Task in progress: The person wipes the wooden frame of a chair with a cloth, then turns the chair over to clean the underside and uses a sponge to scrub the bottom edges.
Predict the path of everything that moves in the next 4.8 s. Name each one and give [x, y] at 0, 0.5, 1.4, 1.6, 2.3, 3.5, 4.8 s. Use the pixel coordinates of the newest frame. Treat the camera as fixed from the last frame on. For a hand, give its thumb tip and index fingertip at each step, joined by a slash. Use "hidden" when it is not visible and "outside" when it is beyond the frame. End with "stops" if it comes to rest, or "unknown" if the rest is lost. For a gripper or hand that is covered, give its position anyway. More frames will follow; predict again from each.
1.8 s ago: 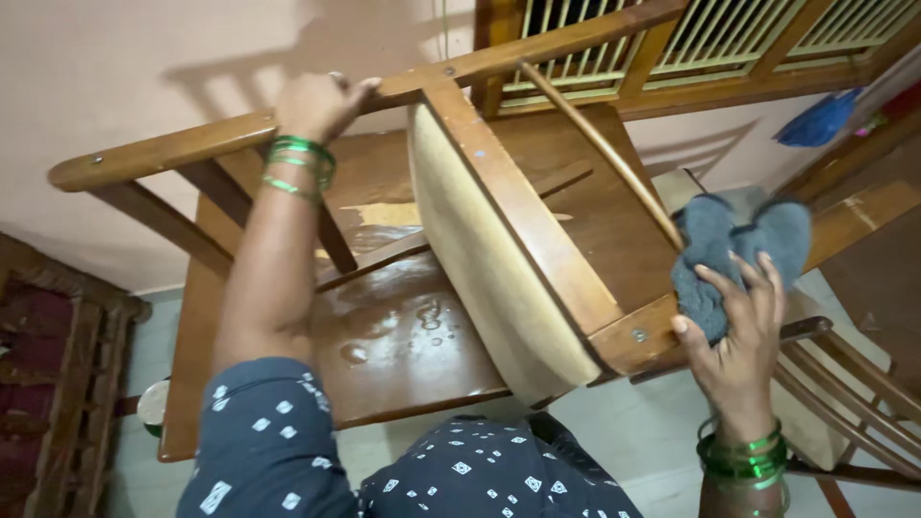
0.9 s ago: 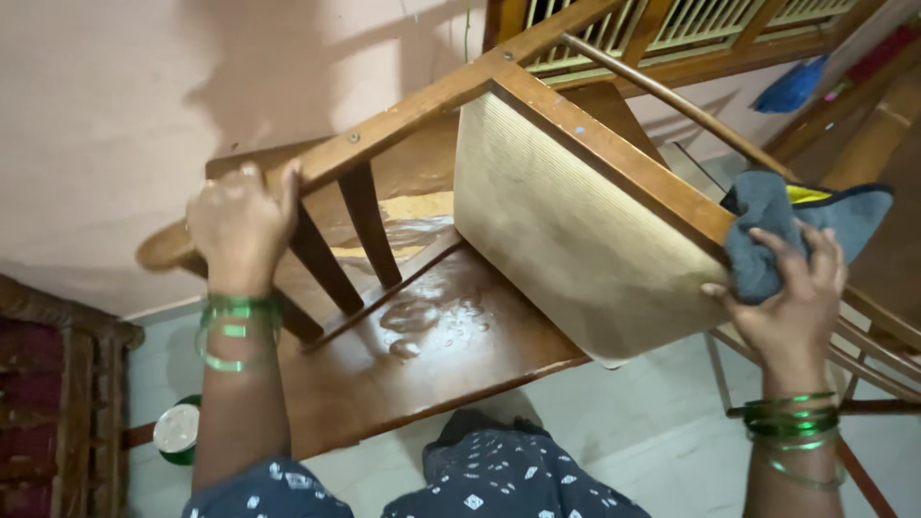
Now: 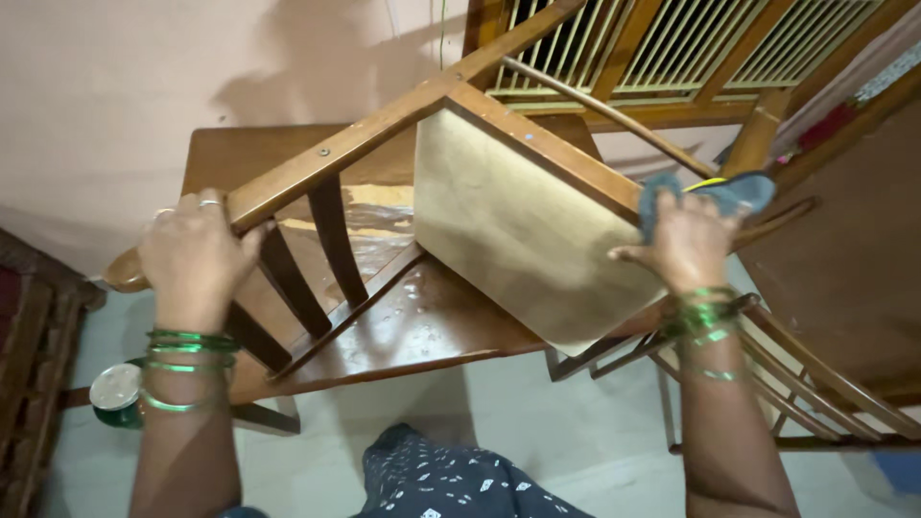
wooden chair with beige cushioned seat: [482, 216] [482, 219] [471, 214] [478, 222] [487, 213] [559, 211] [558, 220]
grey and yellow cleaning cloth: [702, 199] [629, 180] [633, 182] [628, 187] [683, 218] hidden [667, 276]
left hand: [263, 232]/[216, 215] [258, 265]/[202, 257] [242, 370]/[238, 360] [242, 362]/[234, 355] [212, 314]/[197, 275] [576, 454]/[584, 433] [272, 303]/[275, 268]
right hand: [612, 261]/[667, 190] [586, 225]/[634, 161] [599, 236]/[642, 172] [596, 239]/[636, 180] [628, 241]/[687, 189] [633, 266]/[650, 258] [737, 274]/[716, 288]

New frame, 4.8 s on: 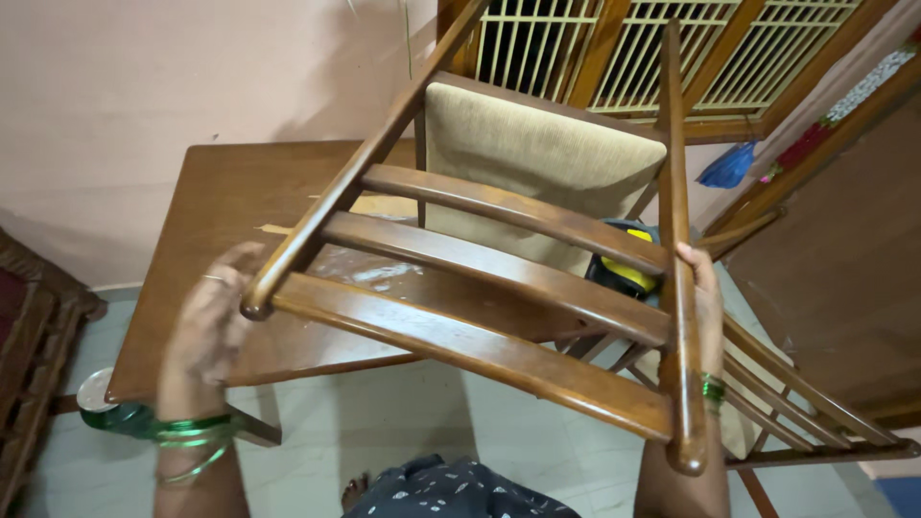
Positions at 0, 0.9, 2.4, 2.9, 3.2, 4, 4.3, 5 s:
wooden chair with beige cushioned seat: [518, 201] [532, 213] [533, 196] [543, 201] [540, 200] [538, 205] [528, 204] [531, 202]
grey and yellow cleaning cloth: [625, 259] [655, 360] [584, 327] [654, 337] [438, 287] [689, 373] [654, 349] [535, 296]
left hand: [262, 269]/[266, 244] [357, 288]/[369, 246] [383, 289]/[386, 247] [400, 268]/[406, 235] [390, 264]/[397, 232] [397, 278]/[397, 246] [395, 277]/[395, 246] [390, 276]/[388, 245]
right hand: [684, 252]/[668, 268] [556, 380]/[599, 352] [569, 361]/[564, 334] [612, 381]/[623, 337] [406, 341]/[390, 297] [688, 391]/[715, 376] [593, 324]/[650, 274] [481, 303]/[487, 246]

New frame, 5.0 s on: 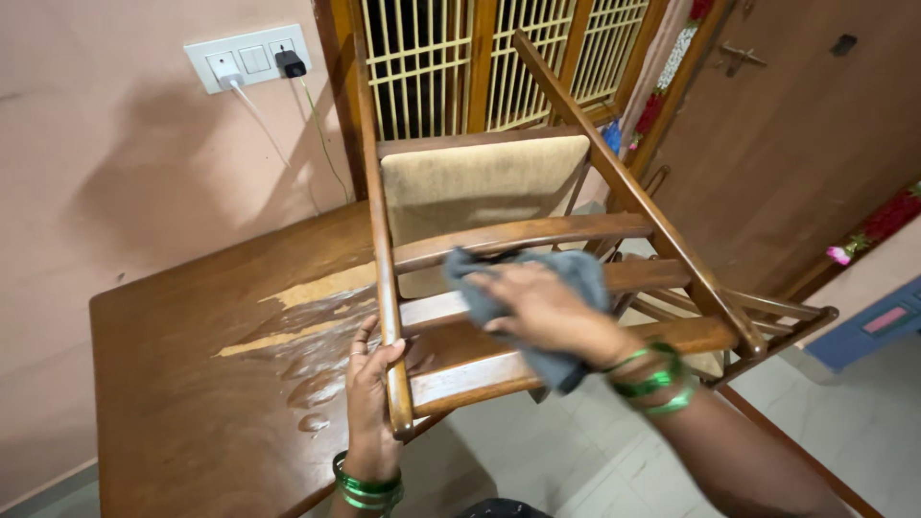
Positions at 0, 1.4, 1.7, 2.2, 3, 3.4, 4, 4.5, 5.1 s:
wooden chair with beige cushioned seat: [497, 224] [499, 226] [499, 225] [497, 230] [508, 220] [502, 216] [504, 217] [507, 216] [515, 215]
grey and yellow cleaning cloth: [535, 305] [652, 294] [654, 282] [624, 230] [474, 272] stops
left hand: [396, 344]/[377, 315] [405, 348]/[384, 320] [403, 348]/[381, 321] [404, 350]/[384, 323] [430, 360]/[402, 334] [431, 364]/[403, 338] [433, 363]/[405, 335] [426, 374]/[399, 345] [432, 373]/[405, 343]
right hand: [491, 332]/[473, 278] [605, 310]/[587, 254] [657, 277]/[646, 247] [629, 238]/[626, 199] [429, 291]/[424, 257] [430, 298]/[427, 274] [436, 295]/[427, 276] [440, 296]/[410, 254] [438, 233]/[429, 234]

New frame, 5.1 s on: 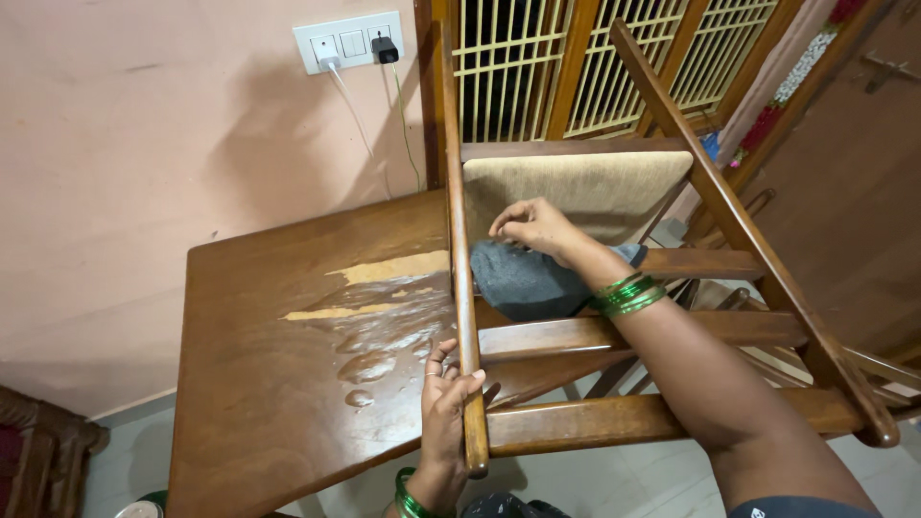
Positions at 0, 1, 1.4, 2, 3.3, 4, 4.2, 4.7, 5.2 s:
wooden chair with beige cushioned seat: [587, 227] [580, 239] [581, 230] [580, 228] [581, 261] [582, 289] [578, 314] [573, 334] [569, 334]
grey and yellow cleaning cloth: [535, 279] [551, 286] [563, 265] [563, 258] [655, 321] [621, 411] [620, 439] [605, 450] [608, 443]
left hand: [476, 373]/[454, 338] [474, 377]/[452, 342] [473, 373]/[449, 338] [467, 363]/[445, 331] [479, 369]/[474, 350] [485, 377]/[470, 379] [467, 309]/[421, 296] [483, 306]/[474, 300] [495, 352]/[491, 348]
right hand: [503, 234]/[495, 234] [479, 286]/[477, 261] [491, 287]/[482, 260] [486, 273]/[480, 252] [616, 329]/[600, 306] [589, 425]/[575, 406] [586, 445]/[572, 433] [567, 448]/[563, 444] [572, 432]/[571, 422]

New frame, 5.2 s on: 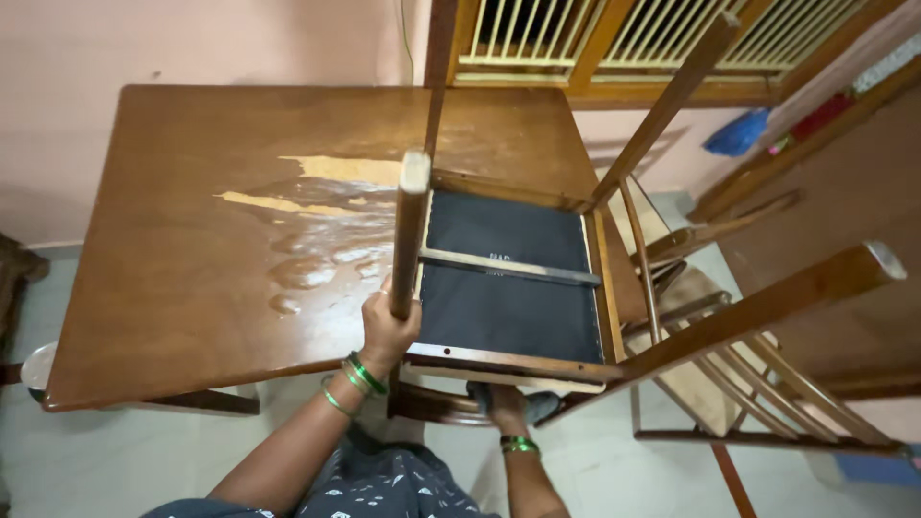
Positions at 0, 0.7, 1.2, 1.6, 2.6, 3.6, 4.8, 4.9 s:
wooden chair with beige cushioned seat: [511, 292] [509, 289] [499, 283] [491, 276] [488, 260] [482, 258] [492, 262] [491, 260]
grey and yellow cleaning cloth: [518, 403] [515, 403] [563, 389] [578, 305] [504, 296] [556, 270] [427, 297] [439, 303]
left hand: [412, 297]/[409, 292] [433, 319]/[419, 313] [435, 363]/[420, 313] [400, 272]/[371, 246] [413, 208]/[377, 161] stops
right hand: [486, 384]/[489, 373] [532, 376]/[532, 370] [558, 368]/[565, 351] [588, 293]/[618, 263] [541, 298]/[540, 278] [561, 285]/[575, 267] [438, 335]/[418, 327] [451, 318]/[439, 315]

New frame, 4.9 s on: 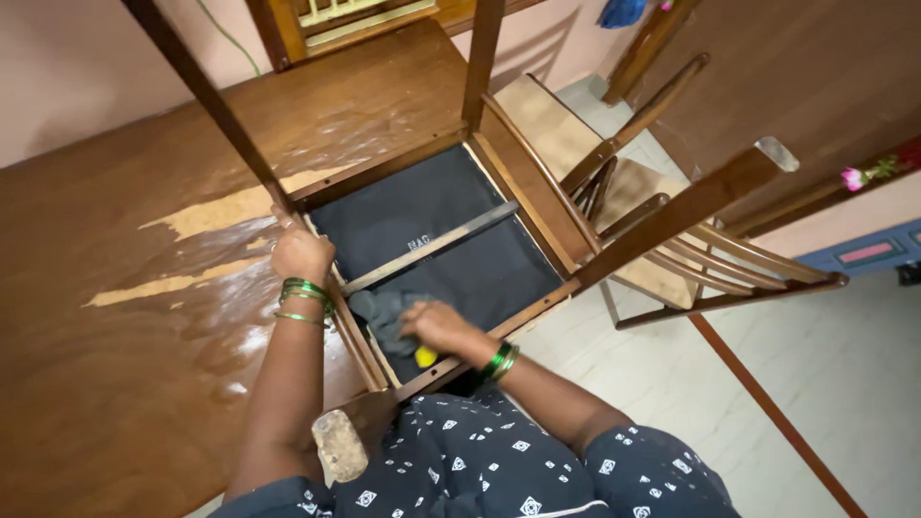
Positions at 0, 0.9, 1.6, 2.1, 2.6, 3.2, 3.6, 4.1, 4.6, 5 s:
grey and yellow cleaning cloth: [396, 324] [446, 287] [391, 335] [512, 255] [459, 268] [396, 343] [517, 257] [501, 255] [424, 299] [485, 281]
right hand: [415, 334]/[401, 336] [471, 279]/[469, 253] [420, 352]/[396, 339] [508, 267]/[519, 255] [484, 266]/[476, 236] [424, 333]/[399, 313] [505, 277]/[510, 250] [512, 268]/[526, 240] [460, 282]/[445, 255] [492, 299]/[494, 298]

